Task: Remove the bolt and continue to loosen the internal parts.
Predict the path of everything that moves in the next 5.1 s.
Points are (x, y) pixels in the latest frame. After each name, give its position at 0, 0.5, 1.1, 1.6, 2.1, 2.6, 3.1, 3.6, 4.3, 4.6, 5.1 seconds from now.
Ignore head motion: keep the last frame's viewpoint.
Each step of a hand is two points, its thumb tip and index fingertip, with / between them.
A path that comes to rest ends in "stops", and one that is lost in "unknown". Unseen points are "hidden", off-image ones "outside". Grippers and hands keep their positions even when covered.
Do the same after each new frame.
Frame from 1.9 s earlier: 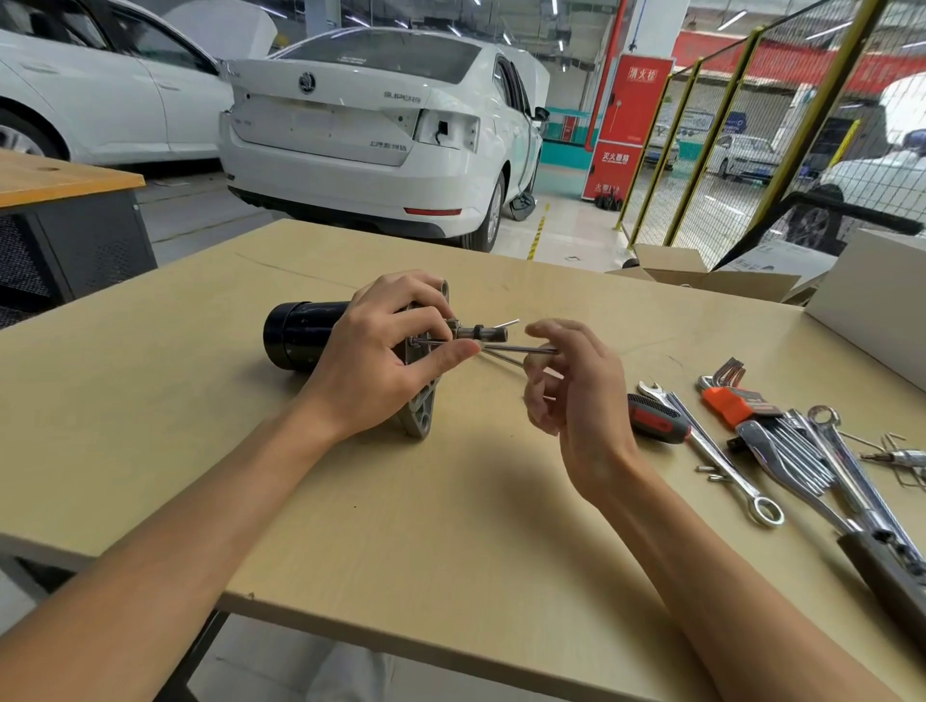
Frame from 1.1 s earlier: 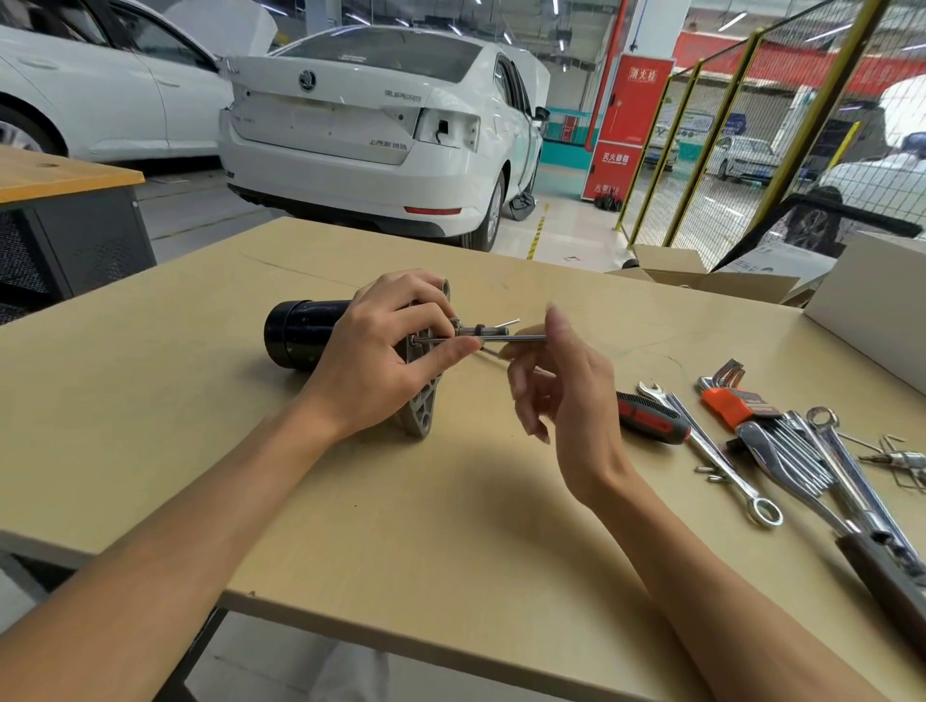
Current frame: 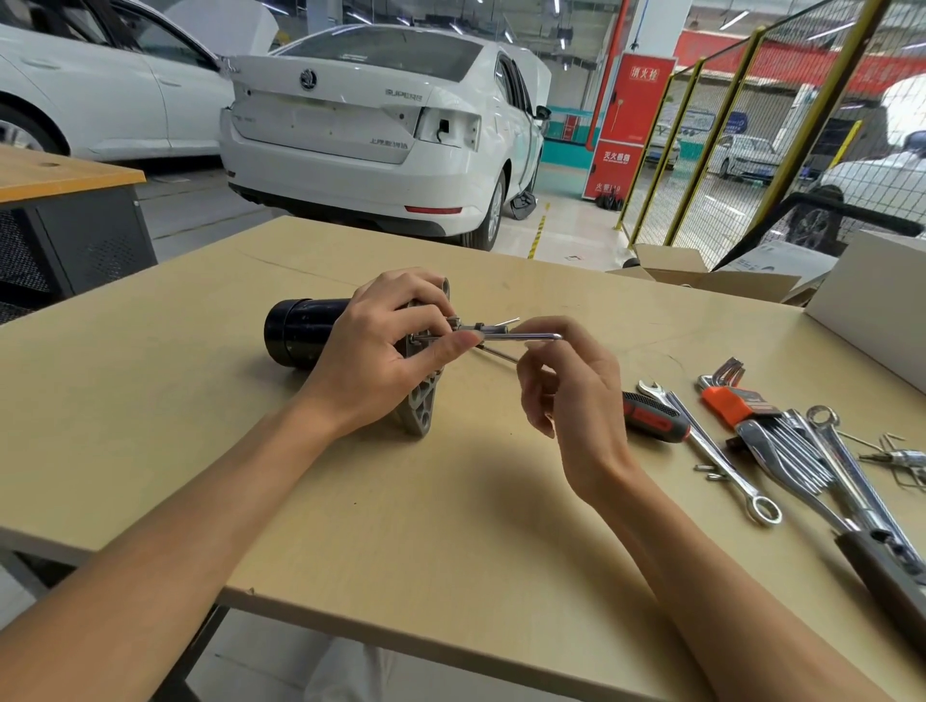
right hand: (536, 351)/(509, 343) (545, 328)/(518, 370) (555, 306)/(525, 368) (548, 335)/(521, 344) (534, 354)/(500, 358) (557, 309)/(513, 373) (542, 338)/(508, 338) (557, 310)/(509, 365) (558, 304)/(518, 370) (541, 344)/(507, 360) (548, 311)/(518, 377)

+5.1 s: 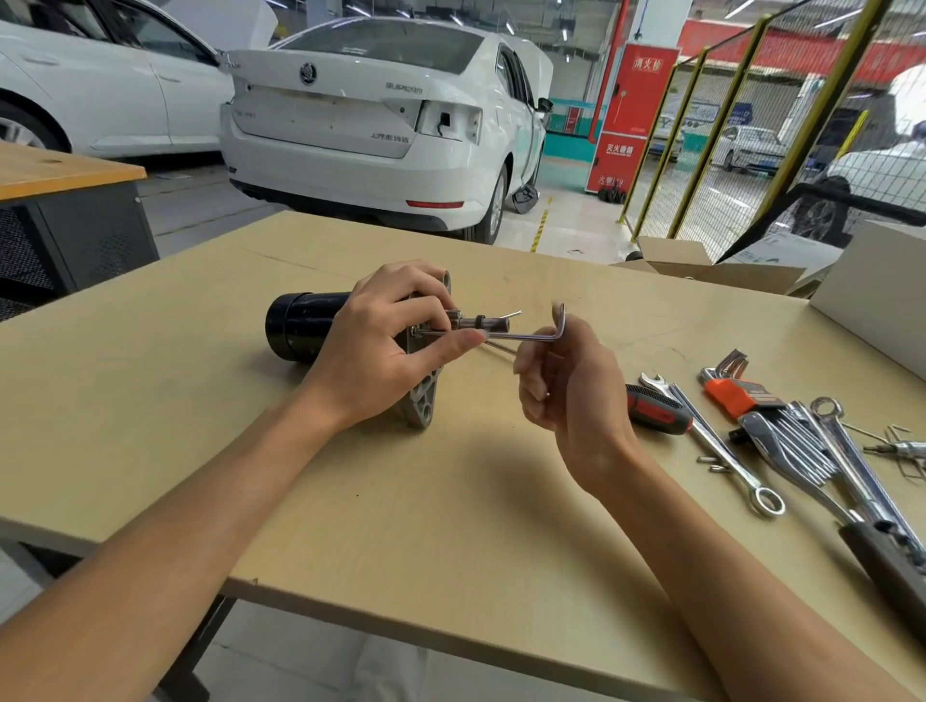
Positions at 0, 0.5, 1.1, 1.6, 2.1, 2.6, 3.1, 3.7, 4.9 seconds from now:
right hand: (549, 303)/(519, 369) (539, 348)/(509, 356) (552, 306)/(520, 357) (527, 351)/(506, 347) (549, 310)/(533, 360) (534, 340)/(504, 334) (545, 330)/(518, 354) (552, 303)/(522, 365) (543, 343)/(513, 349)

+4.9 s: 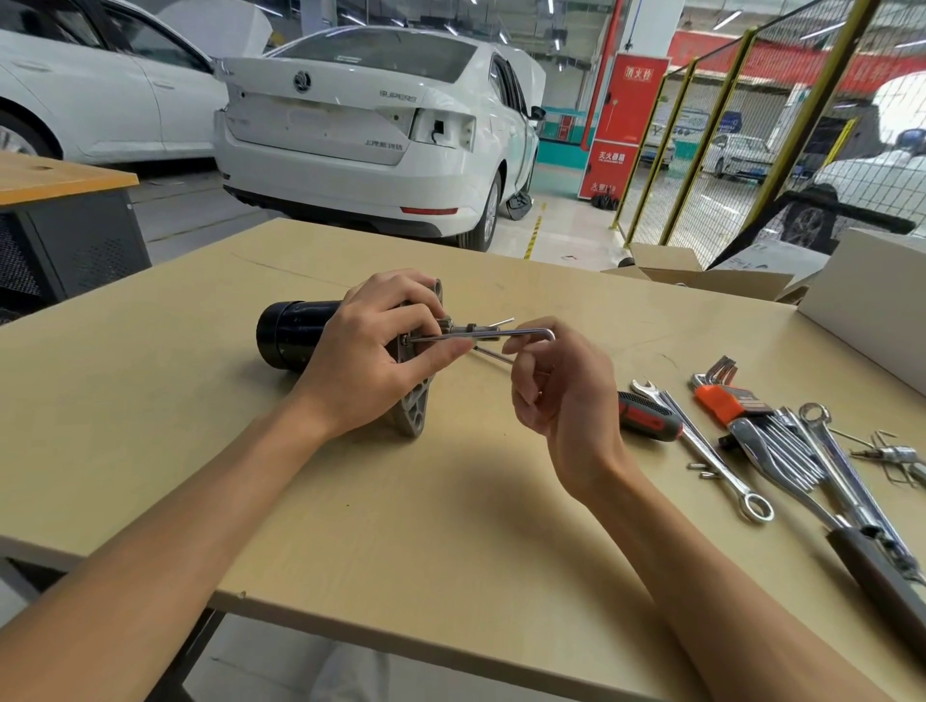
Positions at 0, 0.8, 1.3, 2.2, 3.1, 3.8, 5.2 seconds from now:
right hand: (533, 351)/(503, 357) (539, 331)/(513, 373) (533, 342)/(505, 341) (535, 347)/(501, 343) (532, 338)/(507, 349) (541, 308)/(507, 377) (532, 354)/(500, 354)

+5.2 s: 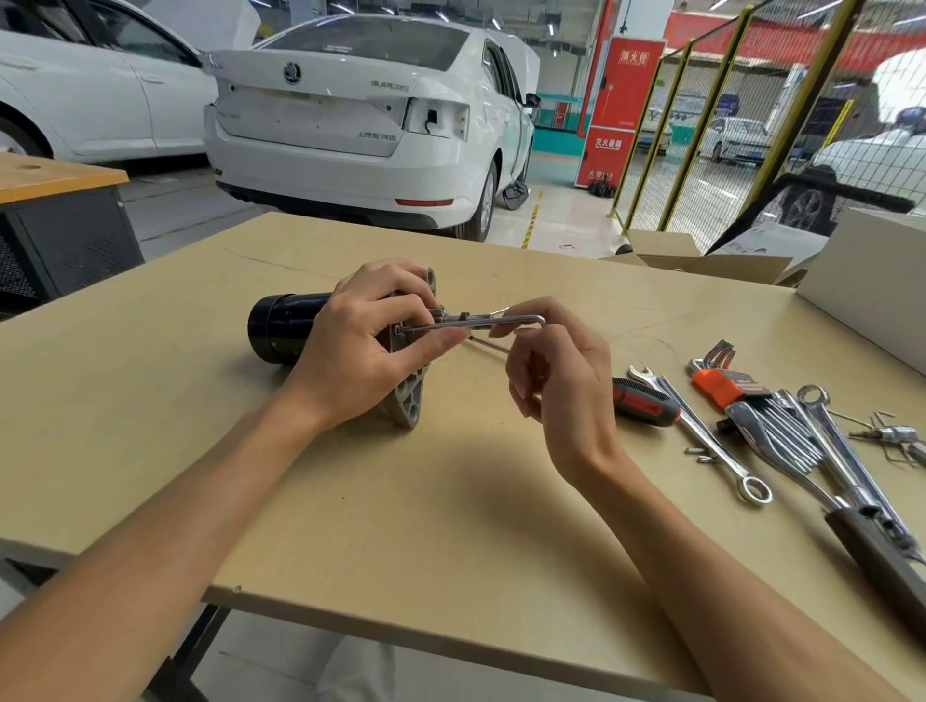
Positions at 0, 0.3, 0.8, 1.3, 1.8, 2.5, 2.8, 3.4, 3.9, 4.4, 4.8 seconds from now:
right hand: (526, 341)/(494, 342) (523, 330)/(493, 323) (530, 306)/(512, 371) (522, 333)/(496, 326) (526, 319)/(492, 366) (519, 341)/(485, 347) (528, 322)/(498, 336) (509, 348)/(477, 366) (518, 330)/(497, 334) (520, 338)/(487, 350) (531, 329)/(503, 323)

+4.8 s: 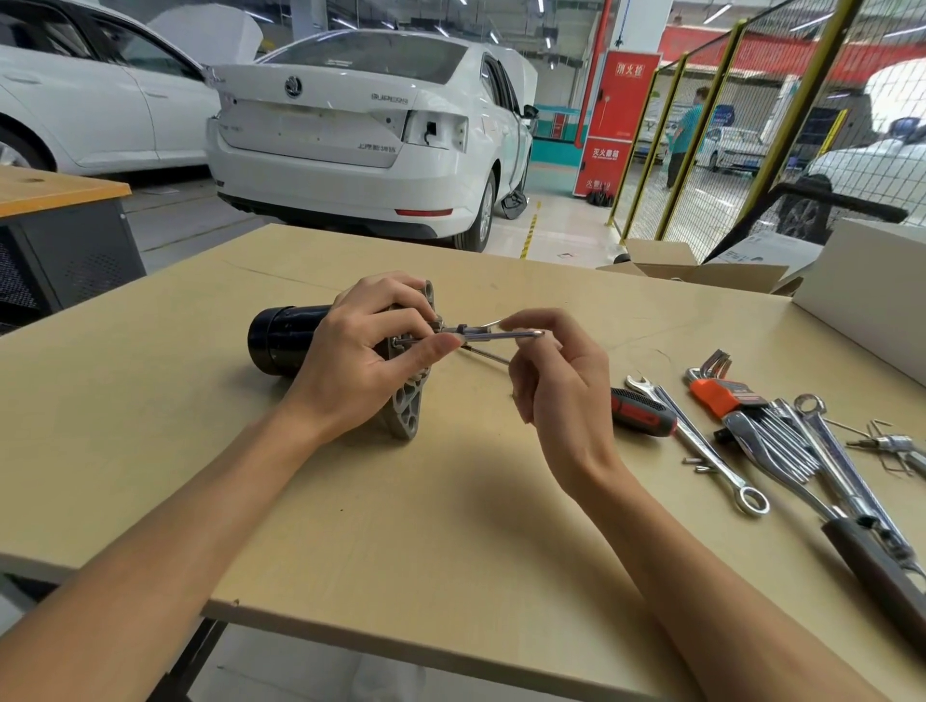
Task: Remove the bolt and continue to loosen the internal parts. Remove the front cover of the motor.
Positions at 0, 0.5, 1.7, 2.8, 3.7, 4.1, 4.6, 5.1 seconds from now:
silver L-shaped hex key: (492, 334) (490, 333) (493, 337) (475, 331) (461, 356) (457, 357) (444, 368) (619, 452)
long dark bolt: hidden (406, 341) (406, 341) (406, 341) (397, 337) (399, 338) (399, 337) (519, 393)
left hand: (455, 334)/(435, 347) (452, 336)/(434, 345) (456, 336)/(434, 351) (363, 344)/(387, 296) (363, 340)/(385, 298) (365, 335)/(386, 297) (368, 334)/(389, 296) (353, 275)/(386, 274)
right hand: (527, 341)/(499, 335) (569, 307)/(535, 358) (546, 318)/(512, 353) (447, 327)/(419, 324) (409, 336)/(406, 343) (403, 337)/(403, 342) (398, 341)/(402, 343) (537, 380)/(538, 396)

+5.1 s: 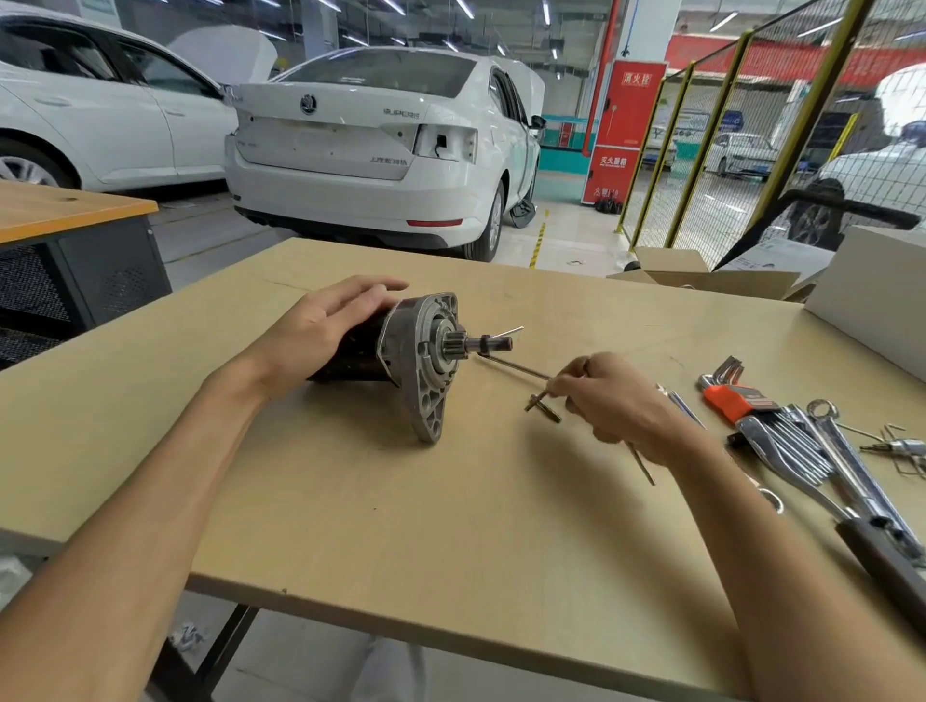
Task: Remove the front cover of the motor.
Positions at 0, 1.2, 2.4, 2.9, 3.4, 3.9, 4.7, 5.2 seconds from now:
starter motor with black body and silver front cover: (398, 352) (390, 364) (390, 357) (387, 352) (376, 367) (359, 399) (357, 409) (381, 402)
silver L-shaped hex key: (635, 456) hidden hidden (457, 473) (481, 442) (522, 390) (526, 397) hidden
long dark bolt: (537, 400) hidden (479, 440) hidden hidden hidden hidden hidden
left hand: (382, 289)/(412, 287) (456, 289)/(438, 349) (385, 282)/(376, 282) (376, 268)/(385, 278) (330, 280)/(345, 302) (298, 394)/(303, 342) (349, 446)/(327, 377) (393, 452)/(360, 367)
right hand: (554, 387)/(555, 402) (470, 350)/(489, 376) (532, 309)/(518, 357) (421, 462)/(431, 435) (468, 445)/(437, 446) (482, 411)/(498, 379) (499, 391)/(512, 390) (388, 355)/(448, 378)

